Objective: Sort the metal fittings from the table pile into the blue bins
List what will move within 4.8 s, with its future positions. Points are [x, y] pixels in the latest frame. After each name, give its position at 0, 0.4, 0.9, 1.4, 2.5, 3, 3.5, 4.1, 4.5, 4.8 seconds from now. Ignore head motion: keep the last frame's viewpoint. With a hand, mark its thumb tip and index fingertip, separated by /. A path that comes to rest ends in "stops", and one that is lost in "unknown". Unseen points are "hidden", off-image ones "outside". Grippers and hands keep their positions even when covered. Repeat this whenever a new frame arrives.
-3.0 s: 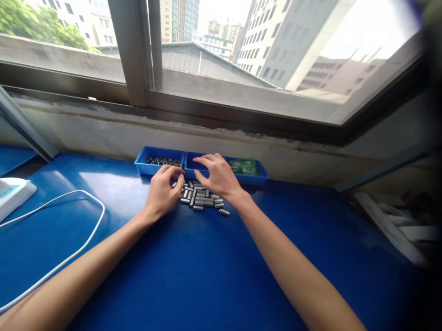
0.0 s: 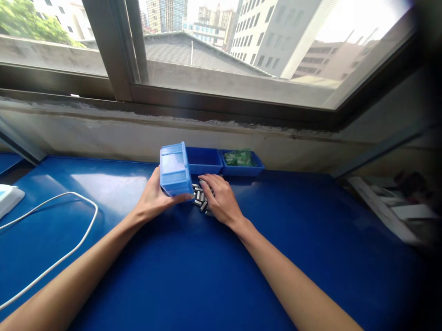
blue plastic bin: [175, 169] [183, 166] [180, 164] [145, 159] [149, 159] stops
blue plastic bin: [241, 163] [241, 163] [241, 163] [241, 163] [241, 163] [241, 163] [245, 167] [258, 177] [228, 168] [242, 162]
left hand: [190, 194]/[177, 168] [189, 190]/[177, 166] [184, 186]/[168, 156] [136, 157]/[157, 152] [178, 183]/[183, 179] [177, 183]/[181, 179] [201, 191]/[206, 178] [207, 216]/[199, 169] [206, 215]/[189, 161] [205, 205]/[200, 174]
right hand: [202, 183]/[198, 178] [202, 183]/[196, 178] [202, 184]/[197, 179] [208, 180]/[201, 180] [168, 164]/[166, 162] [219, 161]/[213, 157] [246, 180]/[257, 176] [264, 193]/[269, 167] [226, 183]/[208, 145] [235, 179]/[221, 135]

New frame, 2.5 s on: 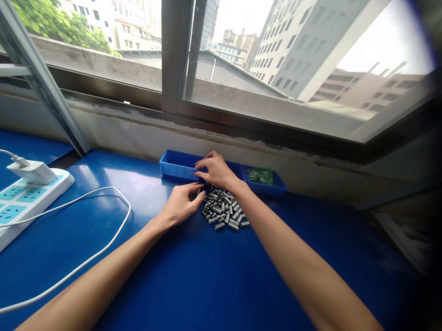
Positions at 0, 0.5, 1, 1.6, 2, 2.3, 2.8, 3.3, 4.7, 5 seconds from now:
blue plastic bin: [264, 180] [264, 180] [269, 186] [289, 200] [266, 188] [282, 185] [297, 188] [276, 182] [264, 181] [264, 181]
left hand: [206, 192]/[208, 188] [204, 192]/[207, 189] [226, 203]/[230, 191] [230, 228]/[228, 182] [229, 227]/[221, 174] [230, 218]/[227, 187] [242, 211]/[242, 194] [256, 216]/[249, 203] [216, 201]/[218, 195] [215, 200]/[218, 199]
right hand: [194, 172]/[193, 170] [246, 177]/[240, 172] [267, 199]/[278, 197] [294, 216]/[300, 191] [259, 201]/[248, 164] [271, 199]/[263, 157] [306, 185]/[308, 153] [286, 188]/[298, 176] [249, 195]/[251, 208] [225, 256]/[227, 223]

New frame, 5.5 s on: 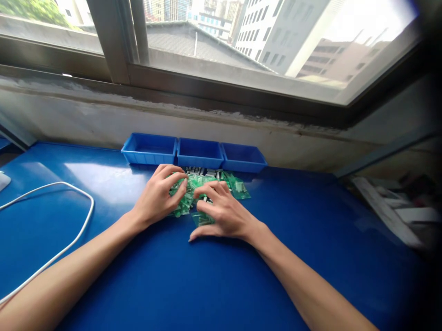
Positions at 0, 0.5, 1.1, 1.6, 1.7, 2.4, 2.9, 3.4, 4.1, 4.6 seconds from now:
green bag of fittings: hidden hidden hidden hidden hidden [223, 179] [227, 168] [235, 157] stops
left hand: [186, 182]/[190, 180] [186, 178]/[191, 176] [187, 182]/[191, 181] [187, 182]/[192, 181] [187, 182]/[192, 181] [218, 198]/[230, 182] [212, 192]/[225, 166] [212, 193]/[218, 180] [215, 198]/[224, 186] [213, 194]/[224, 183]
right hand: [191, 240]/[200, 213] [216, 178]/[217, 166] [226, 173]/[223, 182] [212, 187]/[213, 179] [212, 186]/[213, 178] [230, 173]/[229, 171] [237, 169]/[239, 168] [243, 164]/[246, 158] [233, 186]/[243, 182] [246, 179]/[240, 176]

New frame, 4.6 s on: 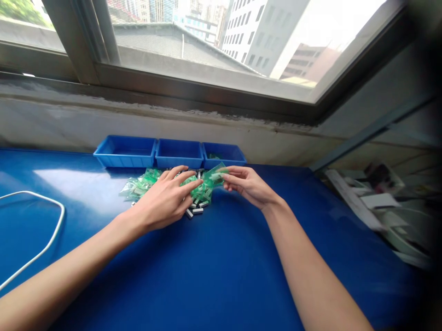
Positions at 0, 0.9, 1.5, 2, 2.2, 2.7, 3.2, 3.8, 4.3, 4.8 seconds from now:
green bag of fittings: [214, 177] [217, 156] [217, 156] [217, 156] hidden hidden hidden hidden hidden hidden
green bag of fittings: hidden [216, 179] [217, 180] [226, 173] [217, 167] [217, 164] [218, 155] [218, 155] hidden hidden
green bag of fittings: hidden hidden hidden [203, 194] [203, 194] [203, 194] [203, 194] [202, 185] [211, 168] [217, 155]
left hand: [191, 194]/[203, 181] [196, 196]/[200, 183] [196, 196]/[198, 184] [195, 196]/[198, 184] [195, 197]/[198, 184] [194, 198]/[198, 184] [194, 199]/[205, 189] [191, 196]/[201, 184] [191, 187]/[196, 178] [188, 194]/[194, 183]
right hand: [222, 177]/[218, 174] [213, 178]/[219, 168] [217, 184]/[214, 168] [219, 181]/[233, 173] [223, 173]/[228, 164] [222, 171]/[230, 167] [233, 159]/[238, 150] [201, 198]/[207, 182] [216, 174]/[219, 170] [227, 159]/[232, 157]

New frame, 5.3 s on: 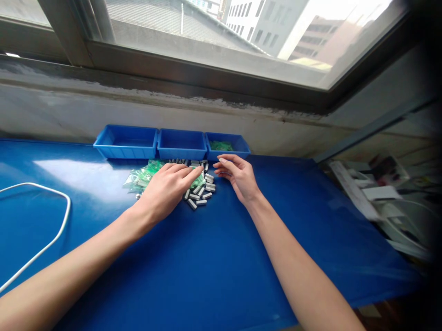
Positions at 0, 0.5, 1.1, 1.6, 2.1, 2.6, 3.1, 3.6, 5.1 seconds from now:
green bag of fittings: [196, 180] [200, 163] [219, 152] [220, 144] [220, 144] [220, 144] [220, 144] [220, 144] hidden
green bag of fittings: hidden hidden hidden hidden hidden [174, 173] [180, 173] [189, 160] [192, 163]
green bag of fittings: hidden hidden hidden hidden hidden [156, 188] [162, 186] [153, 211] [153, 211]
left hand: [186, 178]/[202, 170] [197, 164]/[196, 152] [193, 176]/[195, 166] [190, 191]/[187, 165] [170, 211]/[178, 164] [174, 173]/[176, 165] [177, 165]/[185, 160] [195, 164]/[195, 158] [196, 163]/[180, 155]
right hand: [219, 159]/[219, 157] [211, 165]/[207, 159] [219, 157]/[228, 158] [214, 158]/[214, 159] [191, 182]/[186, 172] [194, 178]/[192, 168] [195, 175]/[194, 170] [200, 172]/[200, 160] [209, 163]/[206, 165]

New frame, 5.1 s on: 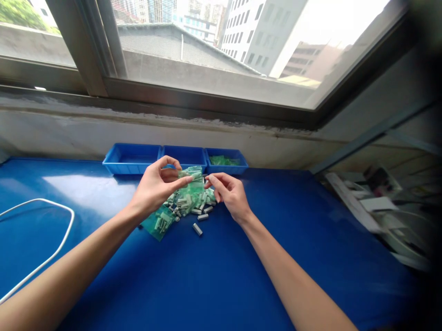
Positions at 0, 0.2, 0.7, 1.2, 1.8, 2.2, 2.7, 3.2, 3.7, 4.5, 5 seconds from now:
green bag of fittings: [193, 179] [197, 177] [214, 164] [222, 160] [222, 160] [222, 160] hidden hidden hidden hidden hidden
green bag of fittings: hidden hidden hidden [194, 193] [191, 194] [193, 185] [218, 164] [219, 158] stops
green bag of fittings: hidden hidden hidden hidden hidden hidden [199, 194] [199, 194] [199, 194] [198, 190] [199, 178]
left hand: [197, 180]/[182, 171] [197, 180]/[183, 175] [196, 187]/[192, 179] [194, 193]/[196, 184] [199, 196]/[196, 189] [200, 181]/[189, 185] [193, 194]/[191, 184] [186, 195]/[190, 187] [185, 185]/[193, 180] [189, 188]/[193, 185] [194, 172]/[190, 166]
right hand: [209, 179]/[206, 180] [201, 188]/[201, 188] [220, 172]/[221, 172] [221, 174]/[220, 170] [215, 177]/[212, 176] [200, 194]/[200, 188] [223, 169]/[224, 169] [223, 173]/[221, 168] [221, 174]/[218, 172] [212, 179]/[209, 180] [207, 185]/[205, 179]

